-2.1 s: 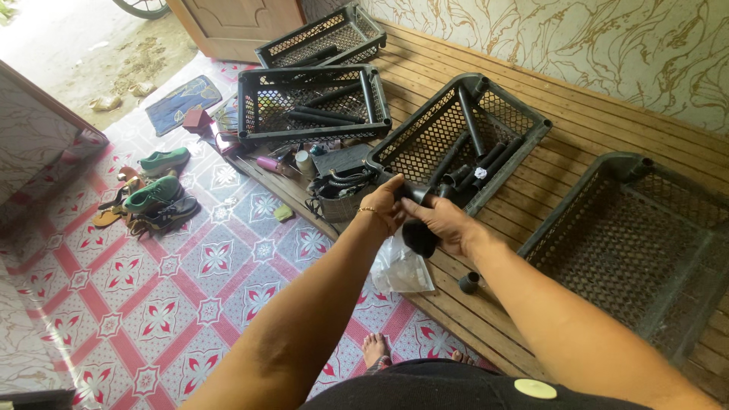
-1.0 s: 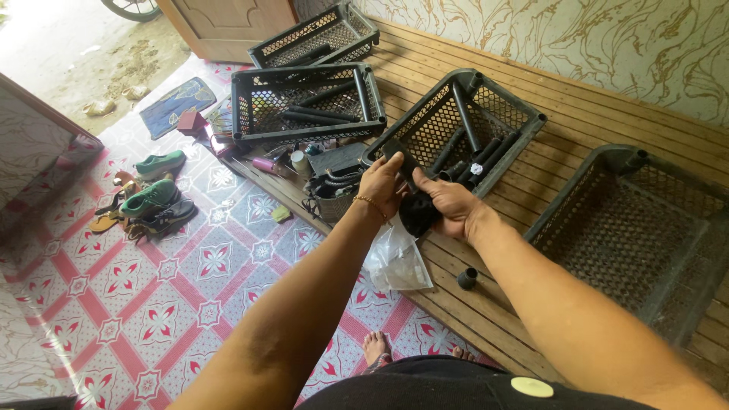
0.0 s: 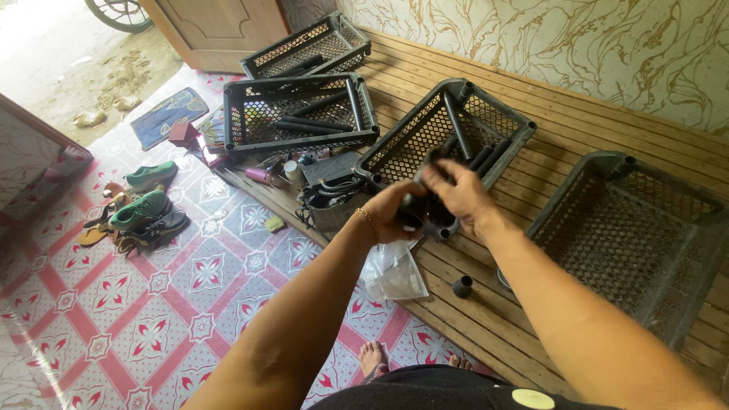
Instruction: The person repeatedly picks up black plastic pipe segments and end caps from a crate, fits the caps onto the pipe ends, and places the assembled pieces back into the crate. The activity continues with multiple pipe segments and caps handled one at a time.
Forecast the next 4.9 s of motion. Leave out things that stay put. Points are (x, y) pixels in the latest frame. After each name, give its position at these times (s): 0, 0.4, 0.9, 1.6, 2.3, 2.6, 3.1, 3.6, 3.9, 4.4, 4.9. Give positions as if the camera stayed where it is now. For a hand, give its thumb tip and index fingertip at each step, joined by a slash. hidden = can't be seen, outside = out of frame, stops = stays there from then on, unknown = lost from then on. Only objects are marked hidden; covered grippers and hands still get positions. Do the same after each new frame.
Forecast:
black cloth: (437, 196) (471, 233) (454, 234) (441, 230) (442, 226) (457, 240) (437, 221) (433, 207) (441, 243) (442, 211) (445, 226)
black flared plastic tube: (415, 206) (425, 214) (422, 207) (423, 200) (425, 198) (429, 206) (421, 191) (420, 193) (429, 183) (439, 162) (448, 179)
left hand: (421, 189)/(424, 198) (430, 238)/(428, 218) (426, 234)/(417, 224) (419, 220)/(419, 200) (424, 219)/(419, 200) (431, 224)/(428, 204) (418, 175)/(427, 188) (411, 169)/(425, 180) (424, 159)/(403, 165) (417, 150)/(425, 161) (429, 158)/(424, 175)
right hand: (426, 169)/(429, 171) (432, 214)/(436, 220) (425, 211)/(434, 206) (424, 207)/(428, 207) (422, 201)/(432, 203) (428, 203)/(431, 212) (432, 194)/(430, 192) (419, 193)/(436, 187) (415, 203)/(414, 212) (447, 162)/(440, 178) (443, 185)/(438, 187)

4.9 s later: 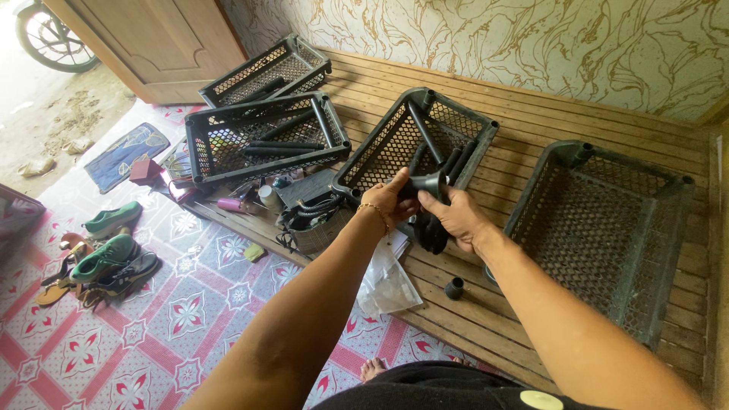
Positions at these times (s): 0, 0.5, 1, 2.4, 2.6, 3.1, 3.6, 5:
black cloth: (431, 231) (432, 216) (450, 218) (439, 196) (444, 168) (446, 190) (464, 197) (493, 232)
black flared plastic tube: (426, 186) (424, 175) (401, 174) (424, 164) (428, 170) (444, 163) (432, 166) (489, 162)
left hand: (405, 168)/(402, 184) (425, 162)/(427, 175) (410, 164)/(396, 164) (423, 160)/(427, 175) (429, 166)/(431, 183) (440, 160)/(460, 179) (413, 142)/(440, 154) (512, 149)/(484, 158)
right hand: (423, 192)/(418, 194) (428, 176)/(429, 180) (447, 179)/(449, 189) (435, 165)/(431, 152) (432, 172)/(439, 148) (472, 149)/(460, 168) (493, 144)/(468, 150) (481, 191)/(479, 195)

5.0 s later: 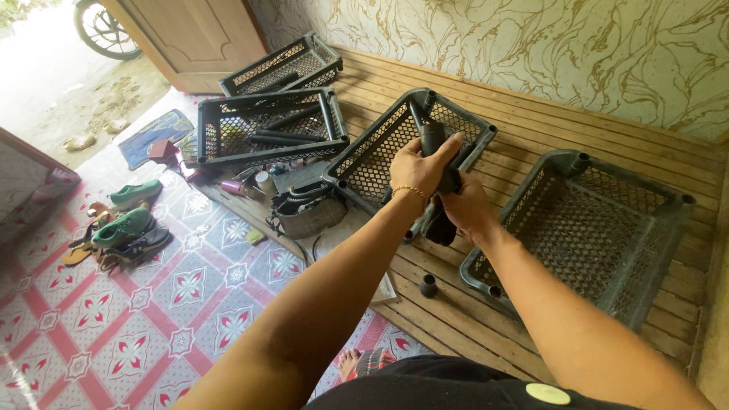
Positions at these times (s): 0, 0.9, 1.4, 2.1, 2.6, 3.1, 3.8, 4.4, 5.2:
black cloth: (441, 223) (443, 165) (448, 225) (473, 206) (470, 199) (476, 154) (468, 196) (474, 187) (470, 200)
black flared plastic tube: (439, 154) (405, 135) (443, 141) (474, 132) (473, 138) (450, 147) (451, 155) (449, 167) (446, 190)
left hand: (457, 142)/(438, 151) (390, 105)/(401, 128) (446, 122)/(446, 137) (488, 138)/(481, 120) (487, 153)/(477, 119) (463, 162)/(457, 125) (452, 168)/(461, 135) (437, 135)/(458, 161) (457, 153)/(462, 179)
right hand: (432, 182)/(430, 186) (424, 168)/(430, 167) (439, 162)/(431, 182) (502, 143)/(472, 157) (504, 147)/(485, 152) (471, 152)/(475, 141) (449, 170)/(451, 155) (489, 133)/(476, 143) (484, 139)/(474, 157)

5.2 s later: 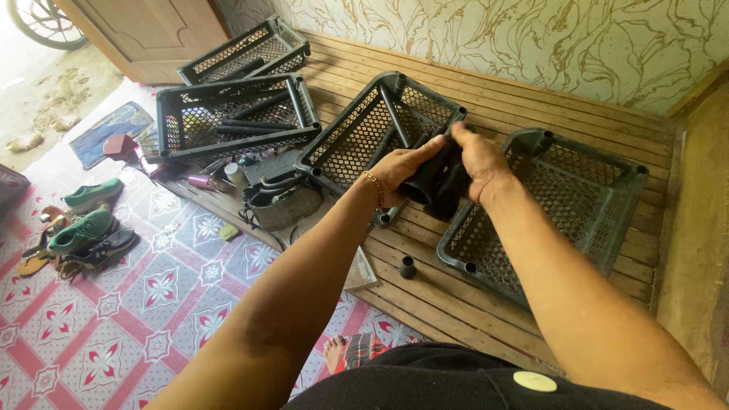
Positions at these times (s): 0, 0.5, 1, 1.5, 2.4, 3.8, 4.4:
black cloth: (450, 186) (416, 189) (439, 201) (451, 268) (480, 271) (426, 226) (431, 230)
black flared plastic tube: (426, 177) (398, 151) (412, 166) (440, 214) (388, 245) (403, 232) (391, 239)
left hand: (436, 139)/(442, 165) (380, 115)/(394, 132) (400, 146)/(389, 141) (418, 220)/(412, 194) (390, 255)/(385, 237) (396, 220)/(402, 216) (369, 158)/(371, 149)
right hand: (462, 125)/(452, 143) (396, 169)/(406, 162) (423, 185)/(428, 190) (454, 231)/(453, 234) (491, 237)/(485, 250) (428, 201)/(427, 212) (433, 206)/(432, 218)

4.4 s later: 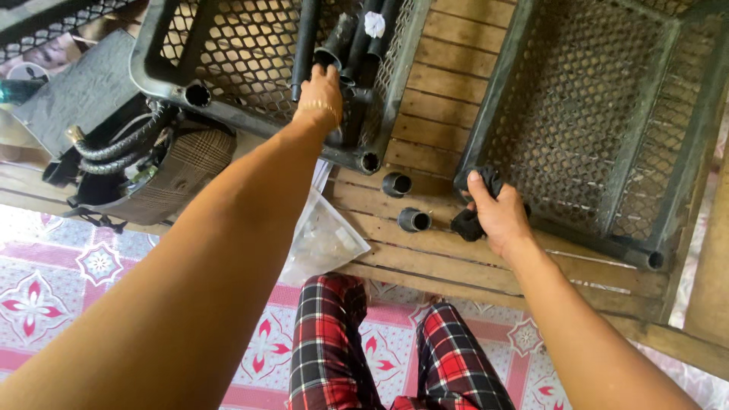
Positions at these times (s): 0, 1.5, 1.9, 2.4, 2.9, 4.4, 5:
black cloth: (474, 213) (475, 19) outside (392, 183) (349, 149) (364, 132) (339, 202)
black flared plastic tube: (322, 87) (337, 21) (339, 23) (295, 82) (324, 99) (278, 80) (296, 92)
left hand: (333, 93)/(332, 74) (341, 70)/(337, 86) (236, 97)/(298, 105) (234, 93)/(299, 103) (312, 149)/(338, 168) (258, 114)/(318, 125) (230, 113)/(303, 125)
right hand: (471, 177)/(467, 189) outside outside (318, 111)/(296, 61) (284, 63)/(316, 65) (375, 61)/(386, 12) (240, 167)/(290, 184)

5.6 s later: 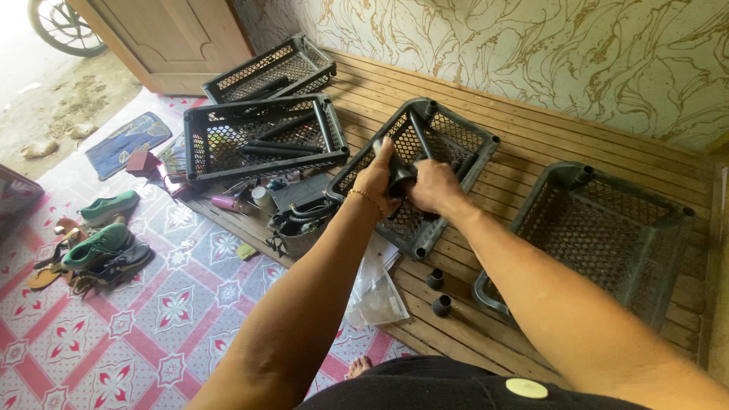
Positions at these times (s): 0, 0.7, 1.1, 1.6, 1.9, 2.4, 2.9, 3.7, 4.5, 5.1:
black cloth: (419, 205) (415, 163) (403, 172) (396, 140) (395, 173) (415, 200) (410, 202) (393, 202) (407, 206) (418, 202)
black flared plastic tube: (393, 166) (385, 134) (388, 133) (377, 142) (373, 141) (387, 148) (370, 136) (375, 141) (383, 137) (386, 151)
left hand: (388, 139)/(398, 164) (354, 121)/(392, 130) (355, 123)/(405, 131) (347, 115)/(378, 135) (386, 118)/(389, 137) (390, 123)/(396, 134) (381, 120)/(381, 121) (387, 116)/(390, 124) (384, 111)/(381, 120) (366, 116)/(368, 126)
right hand: (411, 182)/(416, 183) (424, 128)/(422, 113) (398, 138)/(396, 134) (403, 132)/(408, 125) (388, 188)/(396, 172) (394, 168)/(398, 162) (390, 157)/(384, 160) (378, 175)/(378, 168) (381, 186)/(379, 168) (388, 175)/(389, 170)

